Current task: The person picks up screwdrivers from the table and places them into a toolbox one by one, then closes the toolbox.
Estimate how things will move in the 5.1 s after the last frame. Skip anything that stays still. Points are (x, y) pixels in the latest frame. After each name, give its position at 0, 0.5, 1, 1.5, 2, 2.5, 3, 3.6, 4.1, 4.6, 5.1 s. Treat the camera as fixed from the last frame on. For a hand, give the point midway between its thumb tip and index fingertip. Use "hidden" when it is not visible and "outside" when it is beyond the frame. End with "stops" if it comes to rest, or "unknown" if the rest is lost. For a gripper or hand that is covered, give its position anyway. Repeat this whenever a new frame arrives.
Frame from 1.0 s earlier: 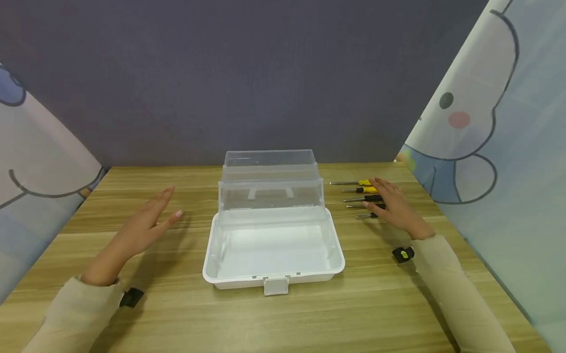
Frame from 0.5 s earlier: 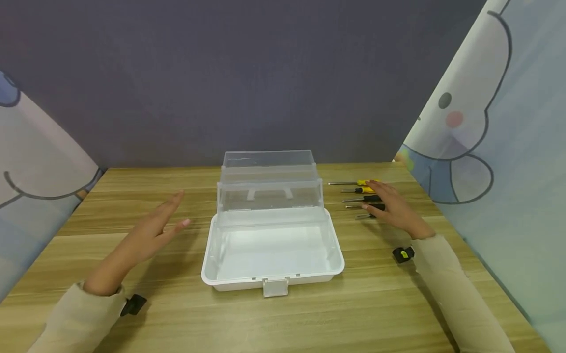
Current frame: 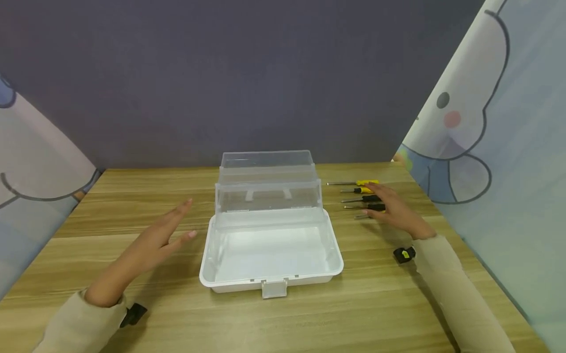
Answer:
left hand: (186, 219) (192, 229) (194, 239) (197, 244) (198, 255) (198, 261) stops
right hand: (369, 200) (373, 202) (378, 206) (384, 209) (386, 208) (390, 211) (393, 212) (397, 213) (398, 215) stops

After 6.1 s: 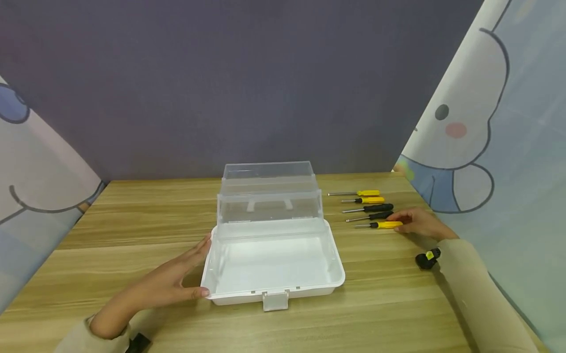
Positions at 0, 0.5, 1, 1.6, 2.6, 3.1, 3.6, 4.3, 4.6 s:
small yellow screwdriver with black collar: (378, 226) (378, 225) (378, 224) (379, 225) (374, 215) (367, 211) (360, 209) (343, 214) (334, 218)
right hand: (396, 228) (397, 228) (399, 228) (398, 226) (396, 218) (387, 214) (380, 211) (363, 214) (354, 218)

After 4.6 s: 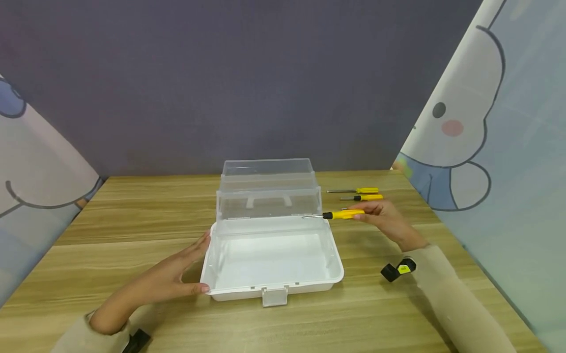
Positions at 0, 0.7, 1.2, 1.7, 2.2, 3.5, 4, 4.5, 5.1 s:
small yellow screwdriver with black collar: (333, 215) (317, 215) (308, 214) (302, 215) (297, 215) (288, 218) (287, 219) stops
right hand: (353, 215) (337, 216) (328, 215) (322, 214) (316, 214) (305, 216) (305, 217) (302, 219) (301, 222)

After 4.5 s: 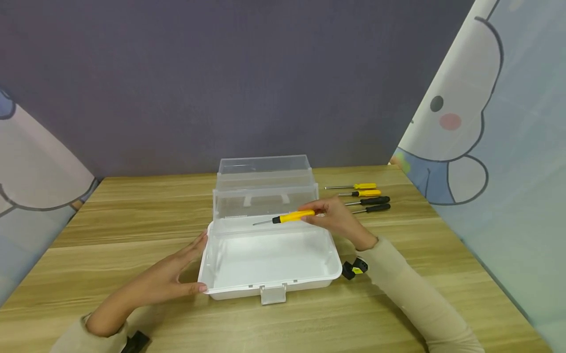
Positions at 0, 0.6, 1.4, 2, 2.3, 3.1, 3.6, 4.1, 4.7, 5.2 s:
right hand: (300, 217) (298, 220) (300, 222) (300, 221) (302, 221) (315, 219) (319, 218) (324, 218) (333, 215) (340, 212)

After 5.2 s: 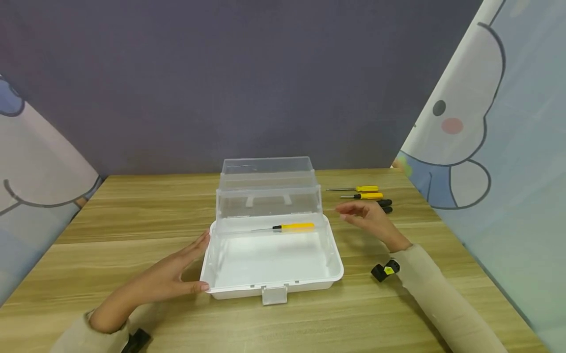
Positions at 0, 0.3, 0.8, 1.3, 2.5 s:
right hand: (342, 214) (348, 213) (354, 216) (359, 216) (374, 210)

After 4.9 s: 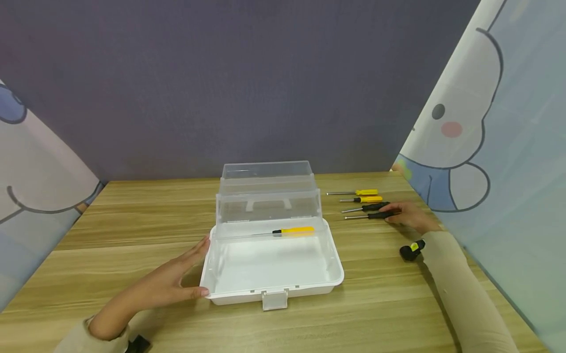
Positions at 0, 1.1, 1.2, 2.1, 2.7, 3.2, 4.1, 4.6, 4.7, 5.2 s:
black-handled screwdriver: (371, 216) (372, 215) (372, 215) (371, 214) (370, 206) (366, 200) (359, 198) (350, 200) (348, 200) (341, 206)
right hand: (387, 218) (390, 218) (390, 218) (393, 215) (390, 208) (384, 203) (378, 202) (369, 204) (368, 205) (360, 209)

